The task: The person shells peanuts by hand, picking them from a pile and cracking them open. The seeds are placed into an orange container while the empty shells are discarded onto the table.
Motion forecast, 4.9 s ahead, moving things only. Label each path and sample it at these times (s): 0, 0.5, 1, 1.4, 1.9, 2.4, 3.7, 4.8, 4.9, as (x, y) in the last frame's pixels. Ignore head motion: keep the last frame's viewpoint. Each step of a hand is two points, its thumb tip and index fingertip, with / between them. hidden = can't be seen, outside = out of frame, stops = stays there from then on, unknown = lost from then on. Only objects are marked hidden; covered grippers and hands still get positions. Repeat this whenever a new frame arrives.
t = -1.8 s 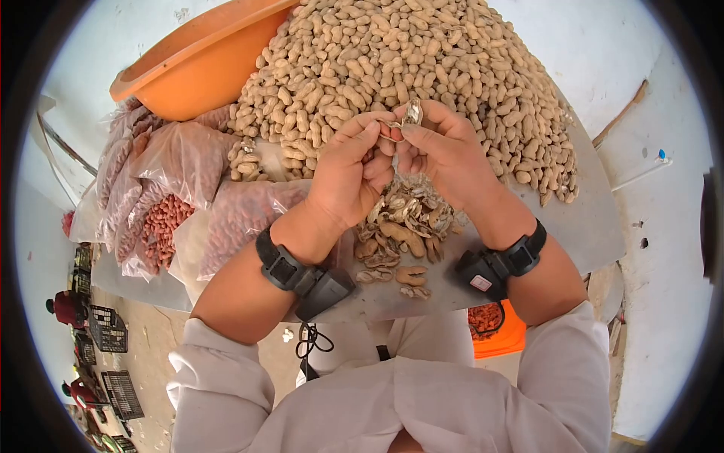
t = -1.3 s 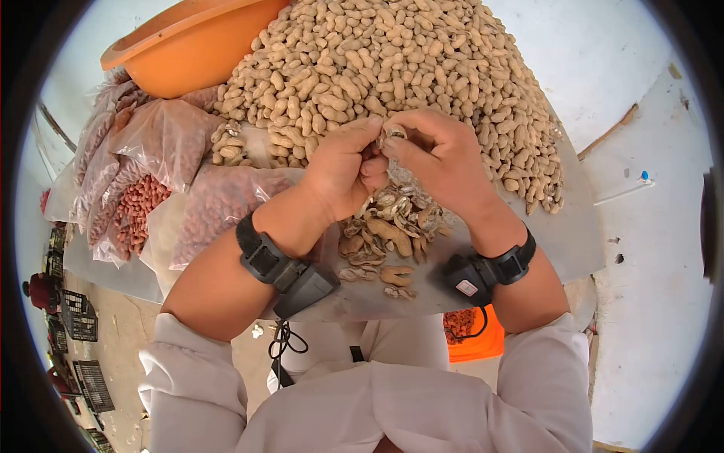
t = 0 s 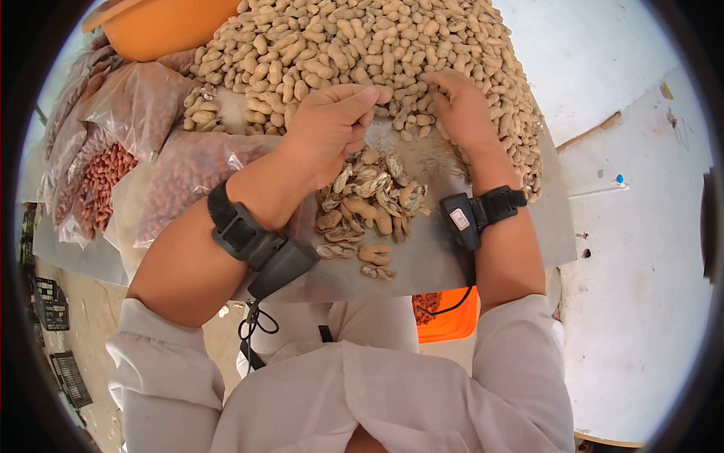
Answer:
peanut pod: hidden (407, 88) (394, 92) (389, 99) (390, 91) (397, 90) (383, 105) hidden hidden
handful of red peanut kernels: hidden hidden (355, 105) (356, 106) (357, 107) (355, 104) (358, 131) (334, 102) (334, 102)
left hand: (372, 90)/(386, 99) (385, 95)/(390, 91) (386, 106)/(382, 102) (385, 112)/(379, 109) (386, 110)/(383, 105) (388, 103)/(385, 110) (363, 92)/(373, 117) (335, 69)/(353, 80) (335, 69)/(353, 80)
right hand: (437, 93)/(429, 77) (429, 86)/(428, 67) (402, 94)/(390, 90) (392, 98)/(385, 100) (398, 97)/(384, 98) (401, 92)/(387, 96) (390, 117)/(378, 94) (432, 111)/(424, 98) (436, 112)/(427, 103)

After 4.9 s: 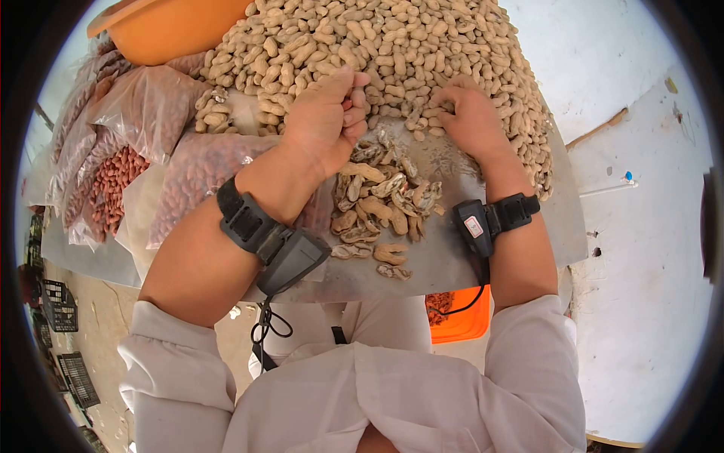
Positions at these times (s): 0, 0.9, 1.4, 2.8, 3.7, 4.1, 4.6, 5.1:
peanut pod: hidden hidden (416, 97) (414, 89) (403, 91) (397, 96) (427, 119) hidden
handful of red peanut kernels: (347, 103) hidden hidden hidden (374, 108) (369, 115) (359, 111) hidden
left hand: (347, 70)/(365, 81) (375, 84)/(374, 86) (404, 105)/(413, 97) (394, 92)/(399, 91) (375, 78)/(394, 89) (375, 93)/(386, 106) (372, 85)/(379, 93) (377, 85)/(379, 92)
right hand: (447, 111)/(438, 103) (451, 111)/(443, 102) (425, 100)/(420, 91) (416, 103)/(409, 82) (408, 107)/(406, 70) (408, 110)/(401, 74) (437, 116)/(419, 102) (442, 126)/(438, 113)

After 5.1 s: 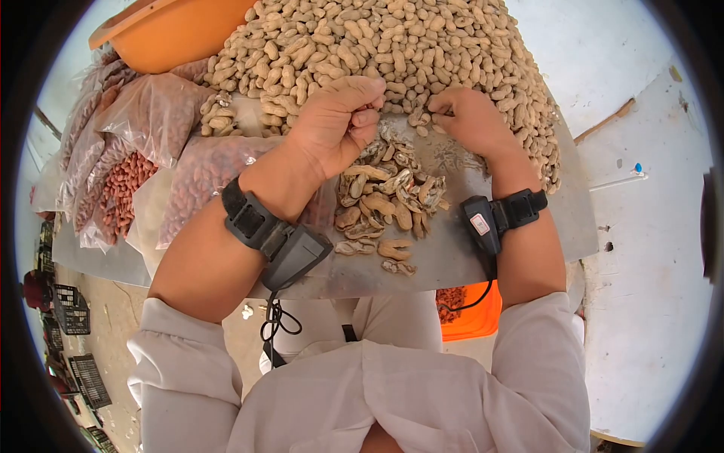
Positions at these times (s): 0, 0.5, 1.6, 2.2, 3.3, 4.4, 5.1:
peanut pod: hidden (422, 91) (409, 85) (405, 88) (403, 90) (417, 97) hidden
left hand: (374, 82)/(375, 88) (392, 96)/(397, 90) (395, 88)/(402, 97) (400, 94)/(400, 90) (384, 82)/(393, 96) (386, 106)/(401, 113) (388, 96)/(396, 95)
right hand: (444, 120)/(440, 108) (431, 88)/(422, 73) (413, 93)/(404, 73) (411, 97)/(400, 83) (408, 98)/(406, 81) (417, 103)/(413, 92) (431, 116)/(427, 104)

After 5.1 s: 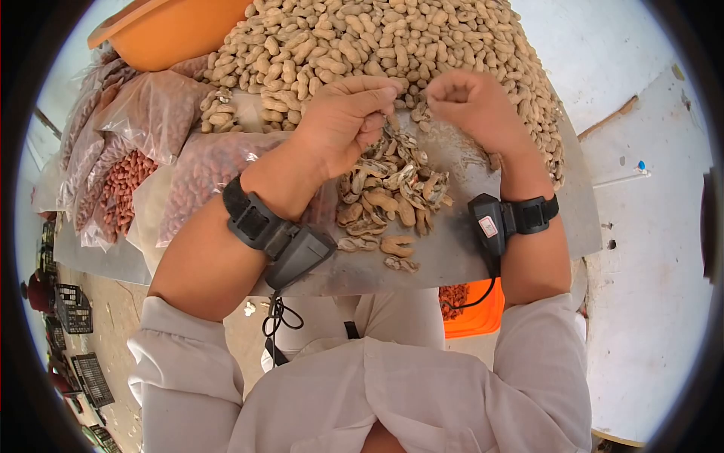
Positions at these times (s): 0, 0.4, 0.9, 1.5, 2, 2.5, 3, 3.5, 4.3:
peanut pod: hidden (409, 88) (404, 95) (405, 82) (396, 99) (394, 100) (398, 104) (415, 108) hidden
handful of red peanut kernels: hidden hidden (377, 100) (371, 110) (366, 118) (370, 122) (375, 125) (369, 118) (370, 110)
left hand: (390, 90)/(399, 89) (407, 97)/(409, 90) (403, 105)/(397, 111) (391, 77)/(401, 88) (381, 93)/(391, 102) (380, 94)/(396, 108) (384, 103)/(394, 116) (377, 95)/(404, 98) (382, 79)/(398, 85)
right hand: (434, 111)/(430, 99) (417, 102)/(410, 85) (407, 113)/(397, 86) (415, 94)/(409, 74) (413, 109)/(400, 84) (417, 107)/(403, 92) (417, 111)/(405, 99) (424, 112)/(415, 103) (431, 129)/(425, 120)

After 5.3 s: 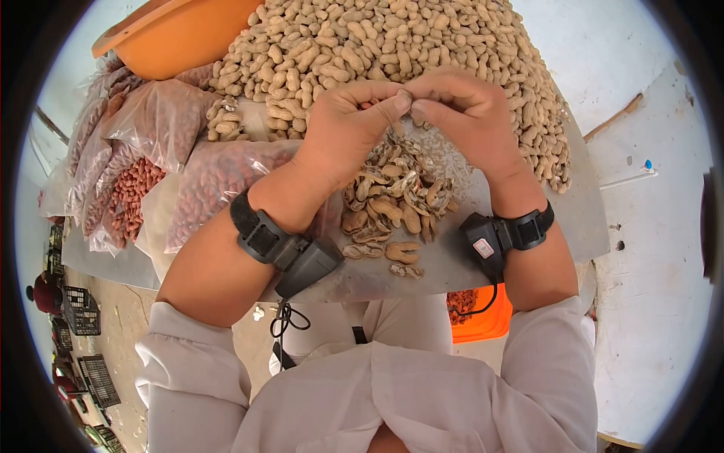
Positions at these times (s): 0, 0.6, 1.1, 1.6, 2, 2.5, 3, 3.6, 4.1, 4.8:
peanut pod: hidden hidden hidden hidden hidden hidden (430, 116) (419, 100) (411, 105) (410, 97)
handful of red peanut kernels: (369, 105) (376, 119) (382, 131) (383, 126) (385, 132) (381, 120) (363, 116) hidden hidden hidden
left hand: (405, 100)/(409, 97) (401, 99)/(409, 101) (399, 95)/(421, 101) (390, 87)/(407, 111) (395, 94)/(410, 119) (386, 87)/(399, 105) (368, 79)/(382, 91) (399, 100)/(406, 99) (404, 102)/(408, 112) (393, 96)/(396, 97)
right hand: (417, 108)/(411, 92) (415, 113)/(414, 98) (413, 116)/(412, 92) (411, 120)/(415, 98) (411, 123)/(418, 108) (433, 95)/(424, 97) (435, 120)/(426, 111) (427, 105)/(422, 96) (417, 112)/(419, 102) (426, 102)/(430, 88)

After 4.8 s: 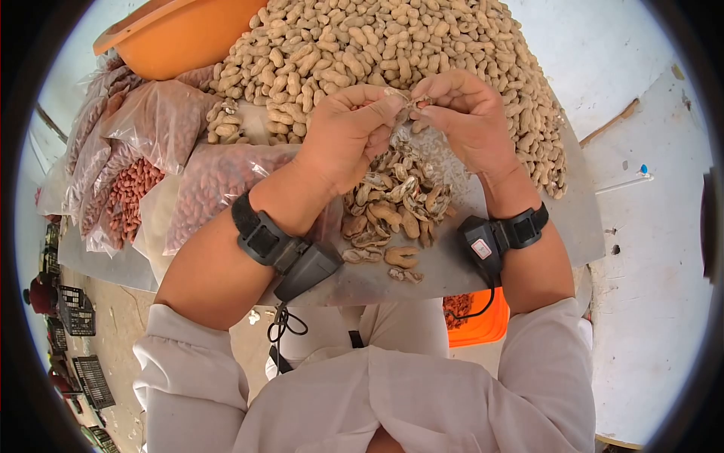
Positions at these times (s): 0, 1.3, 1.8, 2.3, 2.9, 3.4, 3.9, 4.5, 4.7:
left hand: (395, 102)/(397, 104) (406, 118)/(410, 121) (402, 107)/(405, 96) (394, 111)/(400, 93) (402, 106)/(405, 98) (408, 116)/(410, 114) (399, 111)/(402, 98) (390, 106)/(394, 98) (389, 104)/(392, 96)
right hand: (427, 109)/(431, 95) (418, 117)/(406, 108) (414, 106)/(411, 92) (411, 111)/(397, 95) (416, 94)/(402, 87) (421, 95)/(403, 98) (423, 86)/(415, 99) (424, 92)/(414, 90) (416, 98)/(409, 90)

